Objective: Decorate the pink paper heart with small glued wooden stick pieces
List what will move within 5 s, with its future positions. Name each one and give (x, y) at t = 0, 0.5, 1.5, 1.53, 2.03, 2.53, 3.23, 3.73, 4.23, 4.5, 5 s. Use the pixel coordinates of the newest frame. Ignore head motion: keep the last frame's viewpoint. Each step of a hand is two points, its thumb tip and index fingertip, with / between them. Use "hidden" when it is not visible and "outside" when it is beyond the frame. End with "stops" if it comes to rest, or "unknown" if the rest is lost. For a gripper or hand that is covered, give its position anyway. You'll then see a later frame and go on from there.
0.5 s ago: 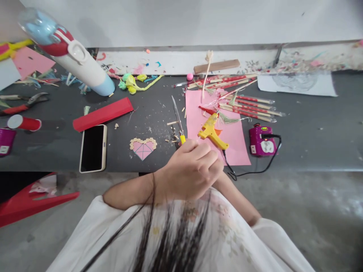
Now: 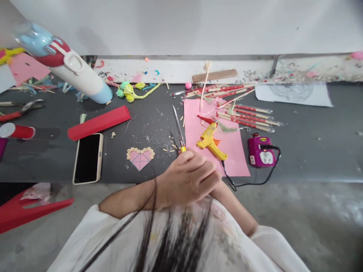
scissors with yellow and red handles: (183, 146) (189, 140) (206, 132) (206, 133) (204, 133) (200, 135) (188, 140) (184, 142) (172, 139) (156, 135) (154, 135)

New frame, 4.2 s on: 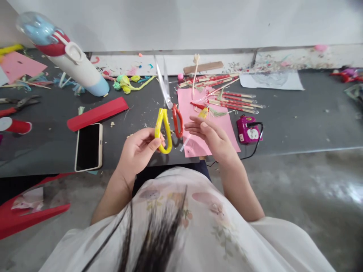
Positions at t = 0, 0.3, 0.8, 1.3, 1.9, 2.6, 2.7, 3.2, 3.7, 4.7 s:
scissors with yellow and red handles: (168, 109) (154, 106) (153, 103) (156, 107) (160, 110) (167, 117) (168, 117) (170, 118) (177, 119) (191, 117)
left hand: (165, 137)/(163, 140) (151, 138)/(152, 139) (149, 138)/(150, 137) unknown
right hand: (198, 125)/(189, 118) (200, 133)/(199, 108) (198, 137)/(196, 111) (199, 136)/(195, 110) (203, 123)/(193, 119) (192, 132)/(204, 140) (192, 135)/(207, 141) (204, 137)/(212, 140) (176, 136)/(176, 126) (185, 128)/(191, 119)

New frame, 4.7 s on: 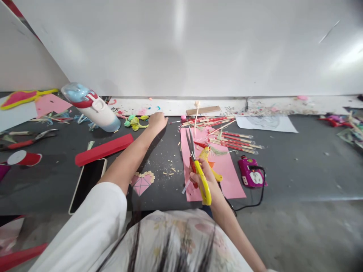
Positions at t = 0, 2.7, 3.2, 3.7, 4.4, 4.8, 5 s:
scissors with yellow and red handles: (195, 161) (207, 174) (206, 169) (205, 168) (205, 169) (200, 174) (193, 182)
short wooden stick piece: (164, 121) (164, 121) (164, 121) (164, 121) (167, 128) (169, 132) (169, 157)
right hand: (188, 173)/(194, 162) (201, 186)/(207, 179) (199, 180)/(202, 173) (199, 179)/(203, 169) (201, 183)/(203, 172) (193, 189)/(195, 177) (184, 201)/(188, 176)

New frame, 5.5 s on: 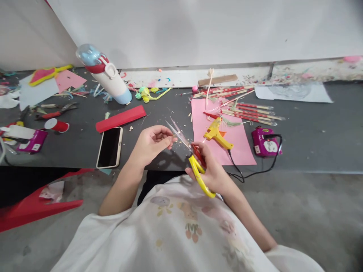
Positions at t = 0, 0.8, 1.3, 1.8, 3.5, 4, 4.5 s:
scissors with yellow and red handles: (192, 155) (187, 157) (186, 157) (187, 158) hidden (182, 138) hidden
short wooden stick piece: (174, 137) (171, 137) (172, 135) (172, 138) hidden (173, 122) hidden
left hand: (175, 139)/(171, 137) (170, 140)/(168, 138) (172, 139)/(170, 138) (172, 140)/(172, 147) unknown

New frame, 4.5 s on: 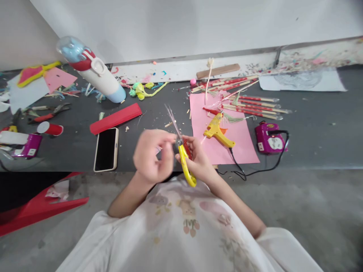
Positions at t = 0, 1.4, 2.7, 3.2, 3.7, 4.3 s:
scissors with yellow and red handles: hidden (182, 161) (177, 139) (180, 138) (187, 148) (197, 162)
short wooden stick piece: hidden (163, 149) (168, 121) (169, 120) (171, 130) (174, 145)
left hand: (171, 146)/(179, 140) (158, 146)/(165, 147) (216, 159)/(213, 158) (220, 162)/(215, 161) (196, 155)/(200, 147) (168, 148)/(173, 153)

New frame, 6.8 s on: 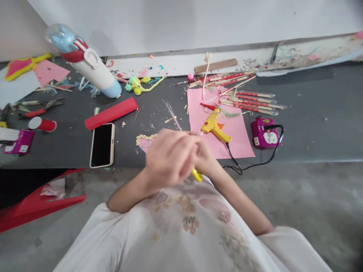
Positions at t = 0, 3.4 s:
left hand: (193, 151)/(200, 143) (200, 158)/(206, 151)

